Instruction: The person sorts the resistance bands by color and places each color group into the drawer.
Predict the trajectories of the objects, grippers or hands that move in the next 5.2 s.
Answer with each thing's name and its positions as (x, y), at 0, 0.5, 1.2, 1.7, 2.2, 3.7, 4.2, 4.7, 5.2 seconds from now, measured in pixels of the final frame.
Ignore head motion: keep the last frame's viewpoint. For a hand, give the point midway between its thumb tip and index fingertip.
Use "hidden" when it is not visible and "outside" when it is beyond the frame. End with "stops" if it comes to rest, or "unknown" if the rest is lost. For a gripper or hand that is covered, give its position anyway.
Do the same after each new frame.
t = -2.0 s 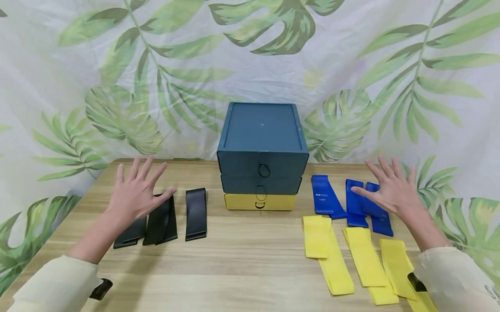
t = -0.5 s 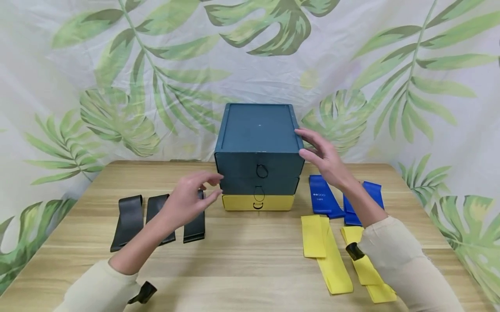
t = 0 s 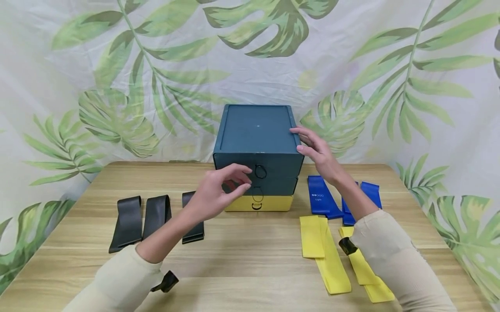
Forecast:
teal drawer with loop pull: (259, 166) (262, 163) (262, 164) (262, 166) (260, 174) (261, 189) stops
left hand: (241, 180) (254, 180) (254, 180) (255, 184) (254, 199) (252, 224) (225, 219) (187, 177) (189, 178)

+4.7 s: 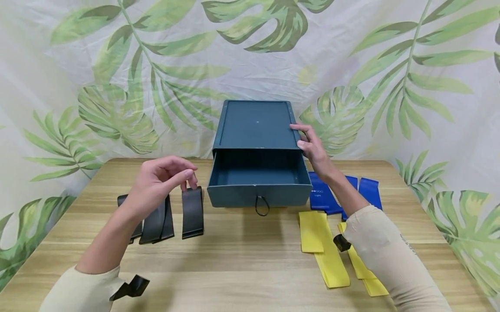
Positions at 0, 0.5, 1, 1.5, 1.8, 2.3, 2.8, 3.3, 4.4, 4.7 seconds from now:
black resistance band: (192, 212) (192, 212) (192, 212) (194, 213) (193, 212) (197, 203) (196, 190) (182, 176) (216, 136) (249, 139)
left hand: (186, 172) (188, 174) (186, 185) (184, 191) (183, 191) (183, 178) (184, 172) (167, 155) (191, 110) (231, 107)

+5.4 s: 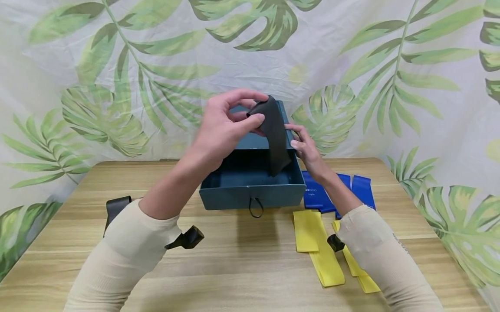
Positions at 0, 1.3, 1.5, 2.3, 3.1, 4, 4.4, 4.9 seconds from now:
black resistance band: (275, 134) (252, 168) (249, 171) (248, 182) stops
black resistance band: (149, 226) (149, 226) (149, 226) (149, 226) (149, 226) (151, 218) (165, 203) (170, 179)
left hand: (257, 109) (236, 158) (232, 161) (207, 160) (151, 185) (150, 194) (157, 180) (160, 165)

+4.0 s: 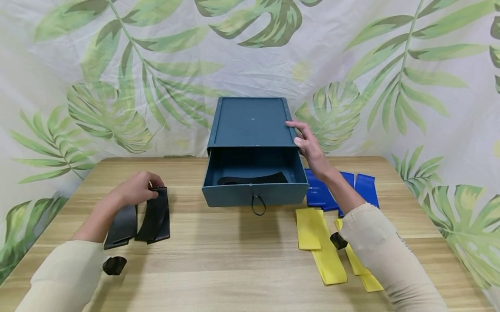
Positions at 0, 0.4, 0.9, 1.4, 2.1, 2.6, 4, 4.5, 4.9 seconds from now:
black resistance band: (155, 215) (168, 200) (174, 179) (185, 181) (186, 161) (186, 139) (269, 137) (279, 134) (278, 141)
left hand: (154, 191) (161, 177) (163, 162) (169, 160) (173, 142) (169, 115) (270, 116) (277, 110) (272, 120)

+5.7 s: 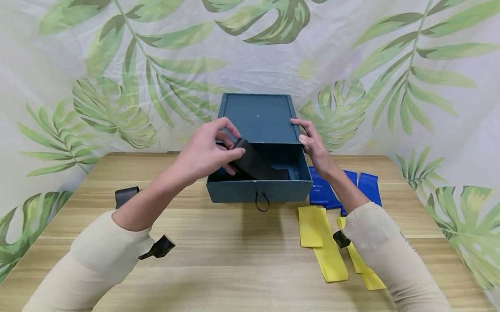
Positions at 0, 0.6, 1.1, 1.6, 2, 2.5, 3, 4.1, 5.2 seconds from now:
black resistance band: (255, 164) (249, 167) (247, 169) (249, 170) (253, 172) stops
black resistance band: (126, 196) (126, 196) (126, 196) (126, 196) (126, 196) (126, 196) (126, 196) (126, 196) (126, 217)
left hand: (232, 147) (227, 158) (225, 161) (225, 163) (222, 165) (219, 169) (216, 169) (153, 163) (121, 191)

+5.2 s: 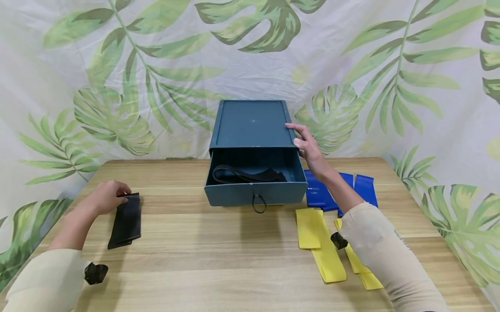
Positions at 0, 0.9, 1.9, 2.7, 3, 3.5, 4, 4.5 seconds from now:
black resistance band: (126, 220) (152, 196) (172, 179) (174, 146) (183, 130) (230, 117) (270, 134) (285, 141)
left hand: (121, 196) (144, 175) (160, 164) (152, 119) (165, 105) (216, 97) (264, 115) (280, 121)

